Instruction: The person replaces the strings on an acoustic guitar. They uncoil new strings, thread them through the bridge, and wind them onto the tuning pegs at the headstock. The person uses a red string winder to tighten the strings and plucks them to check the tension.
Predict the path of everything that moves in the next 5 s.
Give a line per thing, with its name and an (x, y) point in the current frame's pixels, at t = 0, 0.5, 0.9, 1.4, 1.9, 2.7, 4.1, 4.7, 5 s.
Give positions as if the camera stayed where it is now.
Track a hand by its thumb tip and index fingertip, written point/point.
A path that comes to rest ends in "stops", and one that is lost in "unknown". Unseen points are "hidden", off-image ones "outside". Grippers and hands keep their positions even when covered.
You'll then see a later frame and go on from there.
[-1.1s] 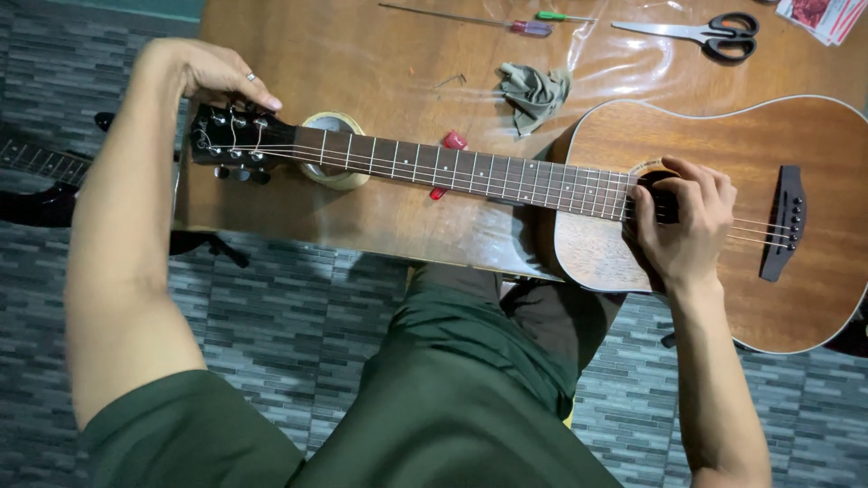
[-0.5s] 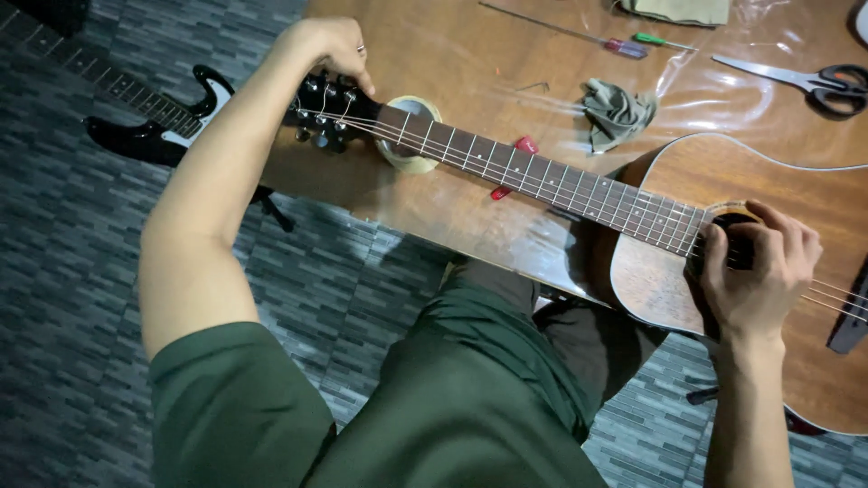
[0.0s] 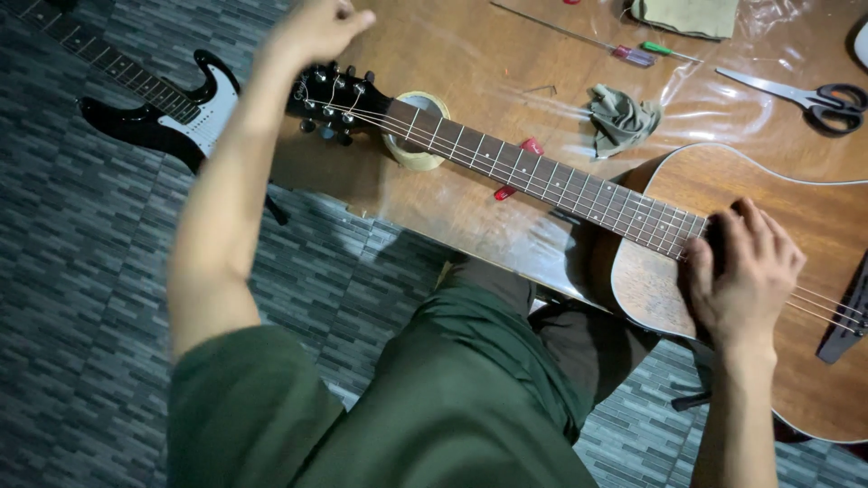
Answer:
red string winder: (517, 169) (517, 169) (517, 169) (517, 169) (517, 169) (544, 123) (573, 60) (579, 63) (579, 63)
left hand: (372, 15)/(356, 37) (474, 226)/(473, 218) (418, 198)/(416, 187) (600, 232)/(596, 176) (513, 218)/(503, 192) (480, 215)/(484, 200) (481, 213)/(483, 212) (472, 230)/(473, 227) (476, 225)/(474, 222)
right hand: (696, 238)/(718, 214) (542, 195)/(550, 155) (574, 179)/(588, 166) (730, 272)/(792, 246) (517, 272)/(536, 251) (535, 149)/(567, 113) (545, 99)/(556, 69) (555, 93)/(567, 58) (507, 183)/(516, 176)

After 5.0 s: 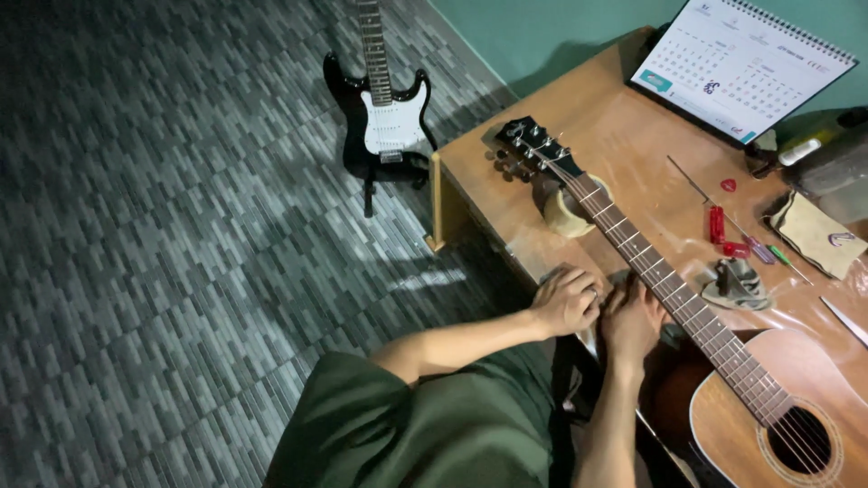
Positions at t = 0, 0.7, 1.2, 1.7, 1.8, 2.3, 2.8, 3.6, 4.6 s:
left hand: (596, 299)/(594, 297) (589, 324)/(595, 288) (581, 355)/(593, 288) (563, 362)/(596, 295) (564, 353)/(601, 293) (563, 339)/(605, 289) (555, 320)/(603, 292) (563, 346)/(605, 292) (592, 243)/(553, 195)
right hand: (623, 286)/(630, 286) (815, 390)/(796, 422) (770, 368)/(812, 369) (780, 382)/(813, 379) (781, 384)/(819, 382) (815, 411)/(835, 422) outside outside (656, 321)/(680, 307)

